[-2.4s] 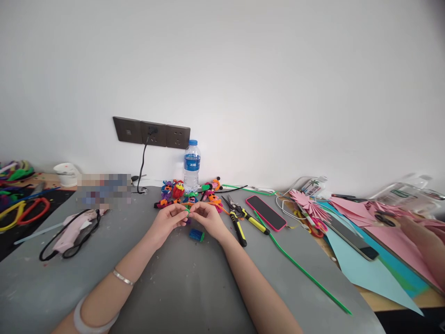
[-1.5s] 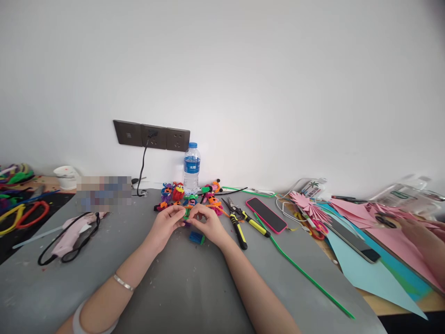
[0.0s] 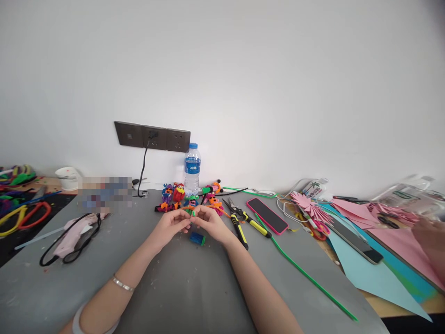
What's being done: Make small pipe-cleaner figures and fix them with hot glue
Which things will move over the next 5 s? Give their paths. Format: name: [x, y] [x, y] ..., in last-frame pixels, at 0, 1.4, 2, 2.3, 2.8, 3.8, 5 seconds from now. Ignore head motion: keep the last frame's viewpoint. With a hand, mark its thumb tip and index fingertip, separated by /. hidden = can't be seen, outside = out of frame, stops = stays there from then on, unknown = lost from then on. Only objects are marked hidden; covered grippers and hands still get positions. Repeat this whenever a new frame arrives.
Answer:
pink hot glue gun: [74, 235] [74, 235] [74, 235] [74, 235] [74, 235] [74, 235] [79, 226]
right hand: [191, 220]/[195, 219] [196, 211]/[200, 212] [198, 210]/[202, 211] [197, 210]/[201, 212] [199, 208]/[203, 210] [150, 231]/[141, 222] [57, 265]/[64, 253]

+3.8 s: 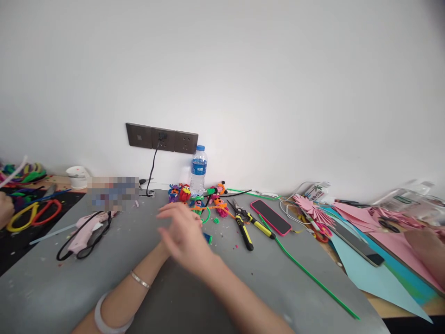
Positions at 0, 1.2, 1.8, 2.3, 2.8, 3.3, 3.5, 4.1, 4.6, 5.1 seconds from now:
green and orange pipe-cleaner piece: hidden [201, 213] [205, 214] [200, 210] [196, 207] stops
pink hot glue gun: [86, 231] [90, 223] [108, 199] [198, 202] [220, 219] [220, 225] stops
right hand: [163, 228]/[155, 219] [70, 259]/[76, 249] [92, 231]/[102, 217] [191, 216]/[191, 223] [218, 230]/[209, 225] [214, 234]/[203, 231] [212, 233]/[202, 232] [210, 234]/[201, 236] stops

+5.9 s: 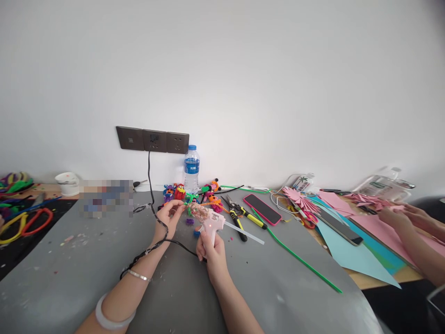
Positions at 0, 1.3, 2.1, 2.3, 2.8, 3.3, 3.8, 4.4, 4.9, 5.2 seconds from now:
green and orange pipe-cleaner piece: [189, 204] [195, 206] [197, 207] [198, 207] [198, 205] [196, 207] [196, 207] [197, 210] [199, 213] [200, 216]
pink hot glue gun: [211, 221] hidden [97, 240] stops
left hand: [183, 205]/[183, 207] [191, 212]/[192, 215] unknown

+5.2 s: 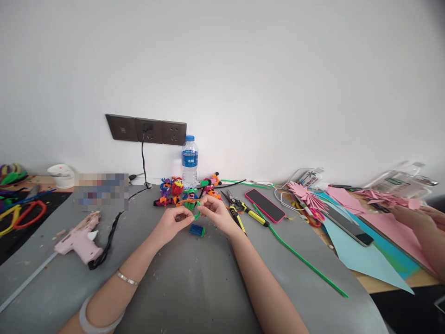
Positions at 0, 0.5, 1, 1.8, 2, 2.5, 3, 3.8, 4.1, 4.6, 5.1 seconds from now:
left hand: [194, 216]/[192, 222] [196, 222]/[194, 225] [197, 223]/[195, 228] [197, 223]/[195, 229] [197, 223]/[195, 228] [192, 213]/[192, 216] [188, 207]/[187, 211] [189, 206]/[187, 209] [189, 208]/[187, 212] [190, 212]/[188, 217] [193, 216]/[190, 221]

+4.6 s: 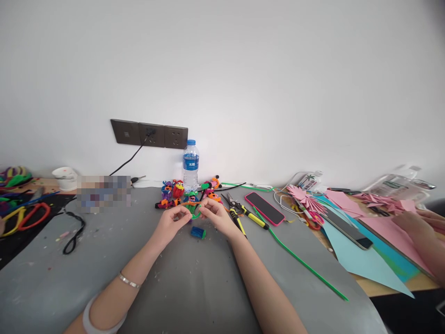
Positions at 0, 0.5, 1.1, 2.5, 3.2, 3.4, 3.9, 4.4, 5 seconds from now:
left hand: [191, 214]/[190, 219] [194, 218]/[191, 223] [196, 223]/[194, 228] [188, 206]/[188, 211] [192, 212]/[191, 217] [192, 214]/[191, 219] stops

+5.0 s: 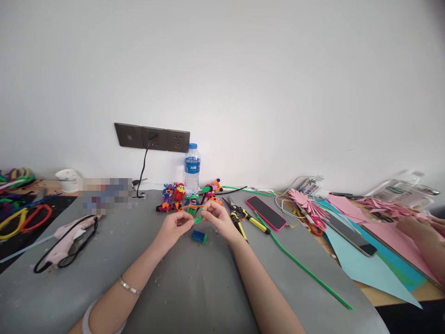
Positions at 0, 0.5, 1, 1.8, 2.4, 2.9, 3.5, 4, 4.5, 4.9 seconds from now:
green and orange pipe-cleaner piece: [197, 215] [196, 211] [195, 210] [197, 209] [196, 209] [191, 211] [188, 204] stops
pink hot glue gun: [68, 238] [68, 238] [68, 238] [77, 241] [84, 203] [208, 209] [210, 216] stops
left hand: [195, 220]/[193, 225] [192, 217]/[191, 221] [193, 216]/[190, 219] [193, 215]/[192, 218] [191, 215]/[190, 217] [188, 208]/[186, 212] [181, 206]/[182, 208] stops
right hand: [202, 211]/[204, 214] [216, 199]/[214, 200] [33, 282]/[32, 270] [80, 252]/[97, 227] [85, 221]/[95, 204] [201, 218]/[194, 217] [205, 223]/[198, 225] stops

